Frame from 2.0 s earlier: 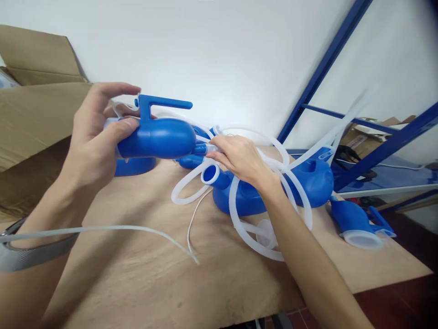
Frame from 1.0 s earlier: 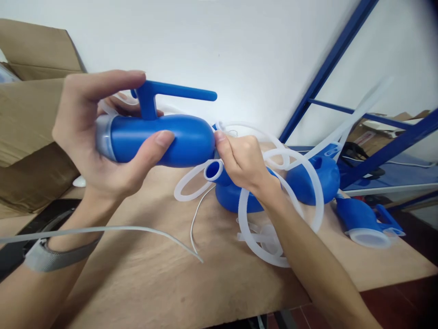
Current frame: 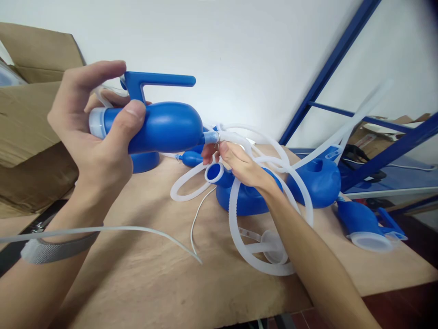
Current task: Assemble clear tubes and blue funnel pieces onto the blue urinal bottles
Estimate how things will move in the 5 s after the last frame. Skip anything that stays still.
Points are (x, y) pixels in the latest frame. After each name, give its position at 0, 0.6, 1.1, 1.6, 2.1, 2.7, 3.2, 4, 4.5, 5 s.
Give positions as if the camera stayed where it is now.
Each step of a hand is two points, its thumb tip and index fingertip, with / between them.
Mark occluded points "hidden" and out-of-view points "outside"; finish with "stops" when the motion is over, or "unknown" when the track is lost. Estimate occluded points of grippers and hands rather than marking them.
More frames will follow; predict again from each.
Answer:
blue funnel piece with handle: (156, 127) (158, 128) (155, 130) (156, 127) (139, 119) (151, 124) (155, 123) (138, 134) (157, 165) (163, 171)
clear corrugated tube: (257, 263) (252, 265) (250, 277) (253, 275) (260, 274) (251, 280) (250, 284) (264, 270) (260, 264) (262, 252)
clear plastic cap with strap: (274, 247) (274, 247) (274, 253) (274, 252) (278, 254) (275, 256) (276, 259) (281, 253) (281, 253) (281, 247)
left hand: (145, 128)/(125, 65) (142, 117)/(129, 74) (142, 120)/(121, 66) (151, 123)/(128, 65) (126, 106)/(101, 50) (134, 111)/(116, 63) (140, 107)/(126, 63) (136, 117)/(129, 98) (160, 163)/(161, 138) (164, 168)/(170, 147)
right hand: (218, 141)/(206, 162) (208, 141)/(218, 163) (199, 143)/(216, 165) (199, 139)/(213, 162) (208, 133)/(205, 150) (202, 140)/(198, 159) (200, 140)/(206, 159) (223, 173)/(217, 159) (221, 194)/(220, 176) (233, 161)/(225, 152)

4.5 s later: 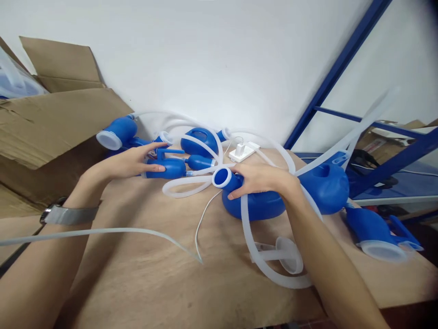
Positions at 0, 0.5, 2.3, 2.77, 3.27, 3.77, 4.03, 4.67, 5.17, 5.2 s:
clear corrugated tube: (267, 271) (270, 258) (235, 254) (228, 252) (237, 257) (238, 248) (246, 254) (235, 246) stops
clear plastic cap with strap: (289, 255) (289, 252) (161, 156) (178, 168) (193, 150) (219, 167) (195, 172) (211, 169) hidden hidden
left hand: (168, 167)/(169, 143) (172, 171)/(177, 151) (171, 141)/(171, 135) (185, 158)/(189, 142) (188, 134)/(194, 134) (233, 157)/(219, 128) (206, 176)/(199, 120) (208, 162)/(203, 149) (227, 175)/(228, 158) (230, 177)/(232, 162)
right hand: (228, 198)/(225, 180) (240, 166)/(232, 157) (241, 190)/(225, 172) (226, 181)/(214, 148) (239, 183)/(234, 172) (228, 170)/(213, 158) (242, 174)/(228, 162) (253, 168)/(238, 165) (243, 190)/(224, 167) (242, 190)/(223, 167)

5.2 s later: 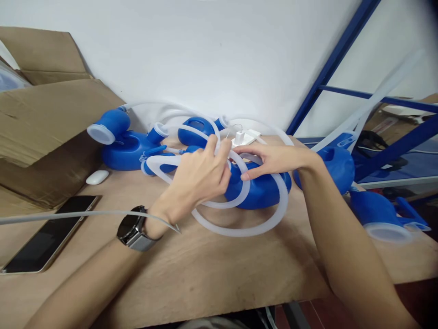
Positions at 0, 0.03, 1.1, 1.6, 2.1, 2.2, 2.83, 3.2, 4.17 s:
blue urinal bottle: (257, 187) (257, 188) (255, 187) (256, 186) (242, 186) stops
clear plastic cap with strap: hidden hidden (227, 174) (223, 177) (203, 171) (205, 168) hidden hidden hidden
left hand: (224, 163)/(224, 146) (226, 166)/(228, 149) (229, 186)/(233, 172) (227, 187)/(240, 168) (213, 184)/(216, 168) (225, 170)/(220, 156) (224, 146)/(231, 119) (214, 138)/(223, 121) unknown
right hand: (240, 178)/(220, 155) (239, 178)/(220, 156) (241, 166)/(236, 157) (240, 164)/(232, 155) (254, 179)/(248, 159) (251, 178)/(247, 160) (250, 175)/(245, 163) (249, 174)/(243, 163) (249, 172)/(243, 163)

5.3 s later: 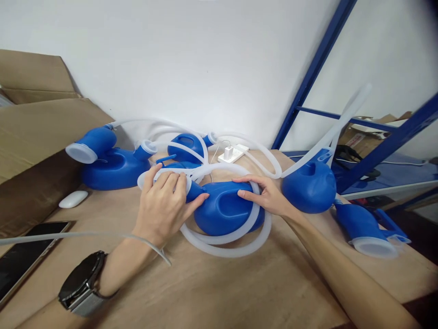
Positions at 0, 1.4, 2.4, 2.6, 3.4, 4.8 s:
clear corrugated tube: (229, 252) (225, 259) (220, 282) (223, 292) (220, 289) (220, 279)
blue urinal bottle: (229, 209) (224, 211) (221, 215) stops
left hand: (209, 194)/(193, 186) (199, 185)/(199, 192) (197, 187)/(189, 202) (196, 188)/(189, 204) (198, 187)/(195, 200) (193, 187)/(195, 189)
right hand: (236, 192)/(231, 181) (233, 194)/(227, 175) (212, 209)/(199, 201) (211, 209)/(201, 205) (209, 210)/(205, 204) (211, 209)/(199, 198)

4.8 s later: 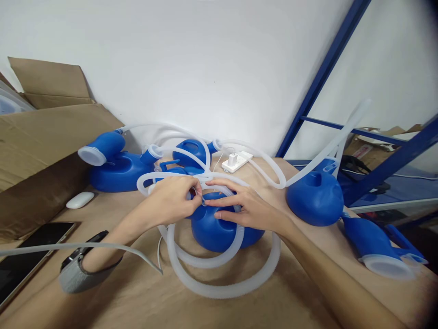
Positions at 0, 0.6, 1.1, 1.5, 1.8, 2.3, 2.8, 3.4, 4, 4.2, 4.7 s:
clear corrugated tube: (222, 292) (222, 291) (222, 291) (222, 295) (223, 303) (223, 299) stops
left hand: (197, 194)/(199, 196) (204, 189)/(198, 202) (198, 195)/(196, 198) (200, 195)/(198, 199) (199, 196)/(199, 199) (194, 199)/(199, 204) (194, 199)/(200, 203) (197, 200)/(200, 203) (202, 198)/(199, 202) (203, 192)/(191, 198) (195, 197)/(188, 200)

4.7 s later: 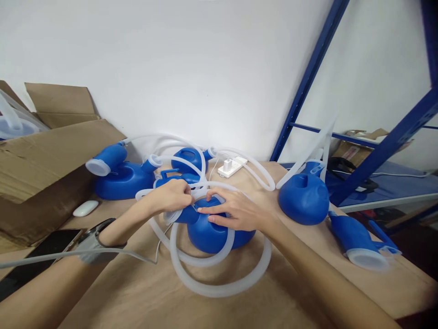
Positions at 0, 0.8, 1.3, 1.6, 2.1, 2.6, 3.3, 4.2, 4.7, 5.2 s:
clear corrugated tube: (219, 291) (216, 285) (213, 287) (213, 287) (213, 287) (218, 267) (243, 265) (253, 233) stops
blue urinal bottle: (219, 227) (219, 228) (217, 231) (217, 230) (215, 228) (225, 216) (255, 225) (255, 209) stops
clear plastic cap with strap: hidden (176, 211) (176, 211) (176, 211) (176, 211) (193, 203) (230, 211) (242, 203) stops
left hand: (191, 201)/(185, 204) (148, 224)/(156, 215) (142, 239)/(148, 222) (150, 236)/(158, 214) (149, 232)/(160, 211) (157, 241)/(175, 228) (132, 217)/(136, 215) (139, 215)/(129, 250) (171, 233)/(170, 238) (178, 246)/(175, 246)
right hand: (209, 219)/(197, 211) (219, 207)/(208, 193) (250, 205)/(247, 193) (246, 210)/(245, 200) (240, 215)/(238, 203) (235, 226)/(228, 205) (266, 251)/(260, 216) (178, 289)/(168, 273) (189, 260)/(173, 253) (194, 258)/(176, 256)

